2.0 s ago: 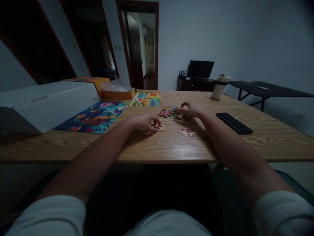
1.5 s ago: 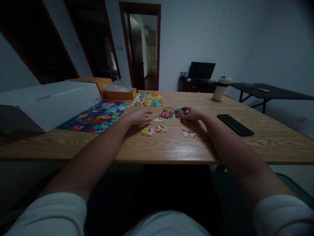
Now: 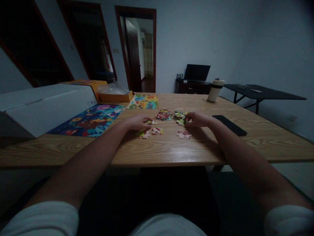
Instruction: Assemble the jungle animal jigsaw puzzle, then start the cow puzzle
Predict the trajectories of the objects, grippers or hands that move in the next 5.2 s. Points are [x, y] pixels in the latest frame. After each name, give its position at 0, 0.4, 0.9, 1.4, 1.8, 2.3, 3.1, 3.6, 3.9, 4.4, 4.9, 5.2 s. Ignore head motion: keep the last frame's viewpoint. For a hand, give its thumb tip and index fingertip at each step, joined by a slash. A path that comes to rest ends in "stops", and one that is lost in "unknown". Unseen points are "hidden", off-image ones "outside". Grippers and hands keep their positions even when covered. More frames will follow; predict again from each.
pink spotted puzzle piece with yellow edge: [157, 131] [157, 131] [161, 136] [161, 136] [161, 136] [161, 136] [169, 132] [170, 133] [171, 133] [165, 133] [165, 134] [168, 134]
pink puzzle piece with brown spots: [184, 135] [184, 135] [184, 135] [184, 135] [184, 135] [184, 135] [184, 135] [184, 135] [179, 136] [177, 137] [177, 137] [174, 136]
lime green puzzle piece: [181, 122] [177, 123] [171, 126] [150, 130] [150, 130] [163, 127] [181, 128] [180, 127] [178, 129] [175, 130] [173, 129] [172, 128]
left hand: [151, 127]/[153, 122] [154, 134]/[155, 129] [146, 136]/[148, 127] [145, 138]/[144, 133] [147, 137]/[149, 129] [150, 136]/[152, 126] [168, 135]/[168, 136] [179, 140]/[182, 139] [171, 139]/[172, 135] [167, 137]/[168, 131] [165, 139]/[169, 129] [164, 138]/[168, 129]
right hand: [186, 126]/[184, 123] [176, 127]/[179, 127] [173, 129]/[172, 122] [155, 133]/[152, 130] [156, 133]/[153, 132] [169, 129]/[167, 122] [186, 129]/[182, 130] [184, 130]/[181, 131] [183, 137]/[181, 136] [182, 139]/[178, 137] [184, 141]/[175, 131] [182, 141]/[173, 130]

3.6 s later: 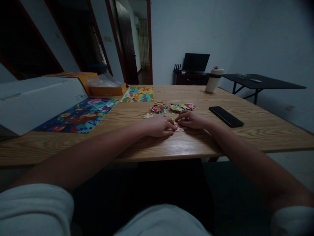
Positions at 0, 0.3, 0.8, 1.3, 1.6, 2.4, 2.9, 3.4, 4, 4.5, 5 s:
pink spotted puzzle piece with yellow edge: [163, 127] [163, 128] [159, 127] [158, 128] [162, 128] [173, 129] hidden hidden hidden hidden [172, 131]
pink puzzle piece with brown spots: [180, 128] [174, 130] [172, 131] [172, 131] [169, 130] [167, 131] [172, 131] [170, 131] [170, 131] [169, 131] [165, 130]
lime green puzzle piece: [174, 121] [172, 122] [167, 124] [166, 123] stops
left hand: [174, 134]/[178, 133] [165, 133]/[167, 129] [161, 131]/[163, 125] [159, 133]/[163, 123] [158, 132]/[163, 123] [169, 128]/[175, 121] [167, 132]/[172, 131] [166, 132]/[171, 131] [166, 132]/[171, 130] [165, 131]/[171, 128] [138, 137]/[140, 129]
right hand: [180, 123]/[177, 125] [178, 131]/[176, 129] [177, 133]/[173, 131] [179, 135]/[170, 124] [176, 134]/[168, 123] [174, 123]/[169, 117] [178, 131]/[177, 128] [175, 132]/[171, 132] [176, 131]/[171, 130] [175, 130]/[170, 127] [173, 135]/[169, 131]

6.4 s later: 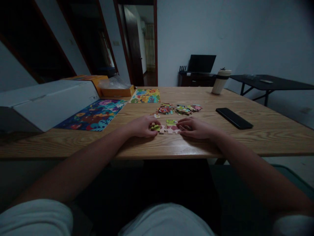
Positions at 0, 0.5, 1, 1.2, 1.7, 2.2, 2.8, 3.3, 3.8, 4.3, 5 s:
green and pink puzzle piece: [158, 128] [148, 131] stops
bunch of green and teal puzzle pieces: [184, 109] [184, 109] [184, 109] [184, 109] [184, 109] [184, 109] [184, 109] [183, 110] [185, 106] [195, 107] hidden
left hand: [156, 133]/[161, 127] [146, 131]/[147, 129] [154, 118]/[155, 116] [153, 118]/[154, 115] [152, 119]/[153, 117] [152, 120]/[153, 117] [152, 120]/[153, 117] [152, 119]/[153, 117] [152, 120]/[153, 117] [152, 119]/[154, 117] [157, 120]/[158, 117]
right hand: [181, 133]/[176, 130] [184, 124]/[181, 120] [194, 108]/[191, 103] [195, 115]/[192, 109] [197, 114]/[198, 109] [196, 112]/[196, 106] [199, 108]/[197, 108] [185, 114]/[182, 111] [189, 106]/[188, 108] [197, 108]/[196, 104] [188, 115]/[182, 110]

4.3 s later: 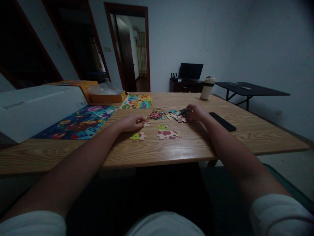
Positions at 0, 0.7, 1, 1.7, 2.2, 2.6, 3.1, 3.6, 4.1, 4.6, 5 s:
pale pink patterned puzzle piece: hidden [177, 119] [172, 125] [171, 127] [172, 126] [170, 138] [170, 140] [160, 142] [165, 145] hidden hidden
left hand: [145, 126]/[146, 123] [149, 126]/[150, 123] [157, 127]/[158, 124] [166, 136]/[165, 130] [163, 136]/[162, 130] [164, 136]/[162, 129] [164, 136]/[162, 128] [162, 134]/[162, 132] [162, 153]/[168, 141] [154, 140]/[154, 135] [155, 142]/[157, 135]
right hand: [188, 114]/[186, 109] [179, 121]/[174, 116] [171, 123]/[167, 120] [173, 129]/[169, 129] [176, 129]/[171, 122] [177, 142]/[171, 142] [175, 146]/[171, 145] [168, 145]/[158, 147] [174, 139]/[168, 138] stops

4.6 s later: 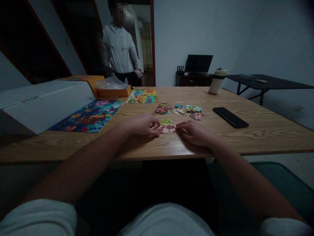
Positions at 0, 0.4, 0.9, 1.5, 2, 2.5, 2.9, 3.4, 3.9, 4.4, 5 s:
pale pink patterned puzzle piece: hidden hidden hidden [161, 123] [174, 119] [176, 121] [178, 124] [177, 136] stops
left hand: [160, 135]/[160, 129] [161, 136]/[162, 129] [161, 133]/[163, 128] [164, 134]/[167, 121] [172, 128]/[171, 118] [169, 130]/[167, 127] [166, 132]/[165, 126] stops
right hand: [182, 133]/[175, 132] [183, 134]/[175, 132] [183, 133]/[176, 132] [181, 134]/[176, 134] [178, 119]/[173, 113] [181, 118]/[175, 118] [181, 121]/[178, 120] [180, 135]/[179, 134] [176, 135]/[175, 135] [183, 134]/[178, 127] [181, 142]/[179, 139]

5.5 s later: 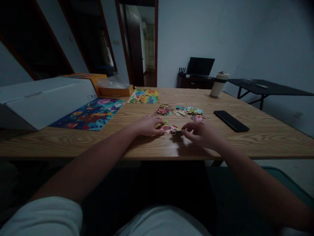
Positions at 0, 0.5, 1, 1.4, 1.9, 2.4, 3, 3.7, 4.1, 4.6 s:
pale pink patterned puzzle piece: [179, 130] [180, 137] [189, 123] [181, 129] [171, 129] [187, 124] [185, 124] stops
left hand: [165, 132]/[165, 125] [174, 141]/[178, 131] [172, 133]/[174, 128] [170, 134]/[171, 131] [169, 134]/[169, 133] [167, 133]/[166, 131] [167, 133]/[165, 131] [166, 134]/[166, 130] [167, 133]/[165, 130] [159, 125]/[163, 118]
right hand: [183, 132]/[182, 134] [183, 137]/[184, 140] [195, 124]/[192, 124] [180, 131]/[177, 128] [174, 134]/[170, 132] [187, 123]/[189, 123] [186, 126]/[188, 128] [185, 127]/[185, 127] [185, 127]/[186, 127] [185, 127]/[185, 124]

